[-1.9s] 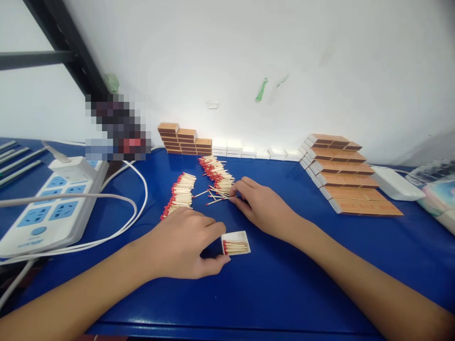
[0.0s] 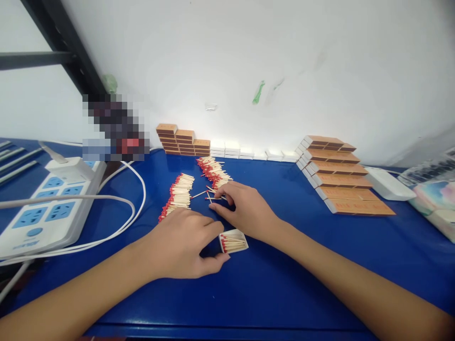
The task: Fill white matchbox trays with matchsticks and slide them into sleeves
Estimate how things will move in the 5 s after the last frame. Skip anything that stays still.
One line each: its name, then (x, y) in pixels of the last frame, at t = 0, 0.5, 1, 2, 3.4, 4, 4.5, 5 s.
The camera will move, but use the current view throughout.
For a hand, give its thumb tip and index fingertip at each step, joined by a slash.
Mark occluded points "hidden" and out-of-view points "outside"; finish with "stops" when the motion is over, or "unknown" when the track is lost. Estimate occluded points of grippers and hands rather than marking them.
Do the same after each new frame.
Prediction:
white matchbox tray: (233, 242) (232, 241) (230, 236) (230, 235) (229, 232) (227, 227) (232, 239) (230, 231)
red-tipped matchstick: hidden (214, 201) (230, 213) hidden hidden hidden hidden hidden
red-tipped matchstick: hidden hidden (222, 197) (222, 197) (230, 204) hidden hidden hidden
left hand: (222, 251)/(212, 242) (220, 251)/(213, 242) (219, 247)/(210, 238) (220, 245)/(211, 236) (218, 242)/(213, 232) (219, 238)/(212, 228) (220, 250)/(212, 241) (218, 241)/(212, 231)
right hand: (214, 204)/(218, 201) (224, 202)/(228, 207) (234, 209)/(240, 214) (230, 206)/(233, 210) (238, 204)/(240, 207) (236, 206)/(238, 208) (223, 199)/(226, 203) (227, 197)/(229, 201)

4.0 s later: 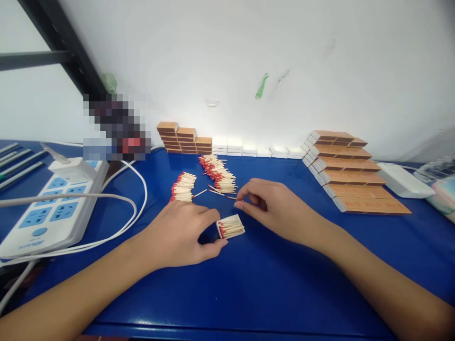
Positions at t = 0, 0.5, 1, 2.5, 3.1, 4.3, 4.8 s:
white matchbox tray: (230, 226) (236, 240) (233, 231) stops
left hand: (221, 238)/(215, 227) (223, 250)/(214, 241) (221, 241)/(214, 231) (222, 239)/(215, 228) stops
right hand: (239, 205)/(242, 207) (226, 198)/(229, 202) (230, 196)/(232, 200) (237, 196)/(238, 199) (236, 196)/(237, 199) (234, 199)/(229, 197) (232, 198)/(235, 202)

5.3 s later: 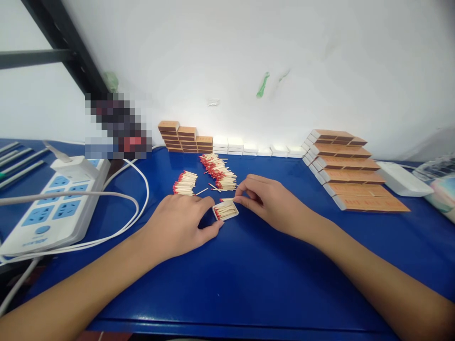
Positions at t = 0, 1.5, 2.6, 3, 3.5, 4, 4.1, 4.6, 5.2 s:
white matchbox tray: (225, 210) (234, 225) (234, 225) (234, 225) (229, 215) (228, 215) (229, 216) (230, 220) (232, 221)
left hand: (217, 219)/(210, 210) (222, 232)/(218, 222) (223, 233)/(217, 223) (223, 233)/(217, 223) (221, 224)/(213, 214) (219, 223)/(213, 213) (221, 224)/(213, 215) (222, 227)/(214, 219) (222, 230)/(217, 218)
right hand: (236, 198)/(239, 200) (231, 195)/(227, 193) (233, 194)/(237, 198) (232, 196)/(232, 198) (240, 194)/(240, 196) (234, 207)/(233, 210) (235, 207)/(234, 210) (237, 214)/(237, 216) (238, 193)/(240, 194)

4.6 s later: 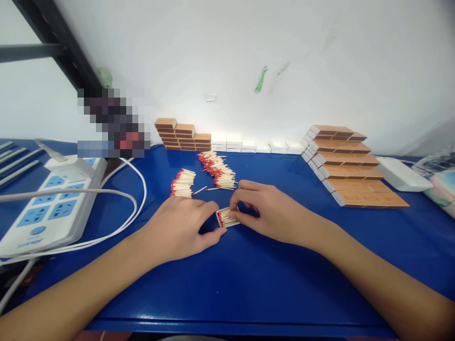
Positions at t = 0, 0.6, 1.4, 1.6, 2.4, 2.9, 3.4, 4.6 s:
white matchbox tray: (228, 218) (231, 219) (226, 211) (225, 210) (236, 235) (235, 236) (233, 227) (233, 224)
red-tipped matchstick: (200, 190) (200, 190) (200, 190) (200, 190) (200, 190) (206, 197) (220, 197) hidden
red-tipped matchstick: hidden (226, 188) (228, 197) (228, 207) hidden hidden hidden hidden
left hand: (220, 225)/(213, 216) (221, 227)/(215, 216) (218, 221)/(211, 210) (217, 219)/(210, 208) (223, 245)/(215, 237) (223, 246)/(214, 239) (222, 236)/(215, 229) (221, 232)/(217, 220)
right hand: (236, 211)/(235, 213) (236, 190)/(239, 191) (239, 197)/(242, 200) (240, 205)/(242, 210) (221, 198)/(211, 194) (214, 200)/(206, 195) (226, 196)/(229, 197) (237, 190)/(235, 191)

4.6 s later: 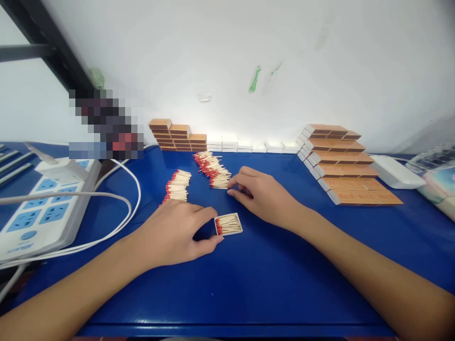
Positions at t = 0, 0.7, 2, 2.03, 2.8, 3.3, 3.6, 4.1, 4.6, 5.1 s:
white matchbox tray: (228, 224) (228, 224) (227, 222) (226, 221) (219, 207) (221, 211) (223, 214) (224, 216) (224, 216) (219, 208)
red-tipped matchstick: hidden hidden hidden hidden hidden hidden (220, 191) (221, 191) (218, 192) (221, 201)
left hand: (216, 233)/(213, 221) (216, 233)/(212, 221) (215, 230)/(211, 219) (215, 229)/(211, 218) (211, 216)/(205, 206) (212, 220)/(207, 208) (214, 224)/(210, 212) (214, 225)/(210, 214) (214, 224)/(210, 214) (211, 216)/(205, 206)
right hand: (232, 191)/(230, 191) (229, 190)/(227, 188) (230, 192)/(233, 196) (231, 192)/(233, 195) (230, 201)/(232, 204) (228, 209)/(227, 213) (230, 195)/(230, 198) (231, 189)/(233, 193) (227, 192)/(228, 193) (231, 198)/(232, 202)

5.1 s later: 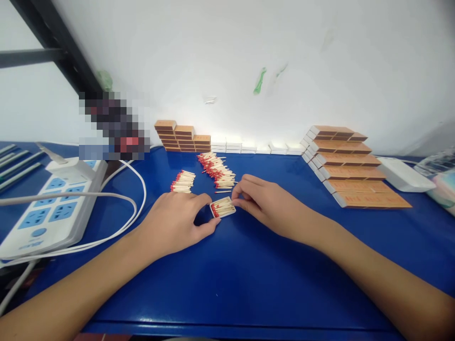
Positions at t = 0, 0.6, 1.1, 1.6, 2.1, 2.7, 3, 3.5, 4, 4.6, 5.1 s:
white matchbox tray: (223, 208) (229, 218) (229, 221) (229, 221) (228, 218) (225, 213) stops
red-tipped matchstick: hidden (222, 191) (222, 190) (222, 190) (223, 191) (226, 196) (224, 205) hidden hidden hidden hidden
left hand: (214, 216)/(208, 206) (218, 226)/(213, 215) (219, 229)/(214, 217) (218, 228)/(214, 215) (218, 227)/(215, 214) (216, 222)/(211, 210) stops
right hand: (235, 199)/(236, 203) (233, 194)/(232, 196) (232, 190)/(233, 191) (232, 190)/(233, 193) (233, 191)/(233, 194) (236, 193)/(237, 196) (236, 203)/(236, 205) (232, 208)/(233, 207) (235, 191)/(233, 191) (237, 192)/(238, 195) (239, 191)/(241, 194)

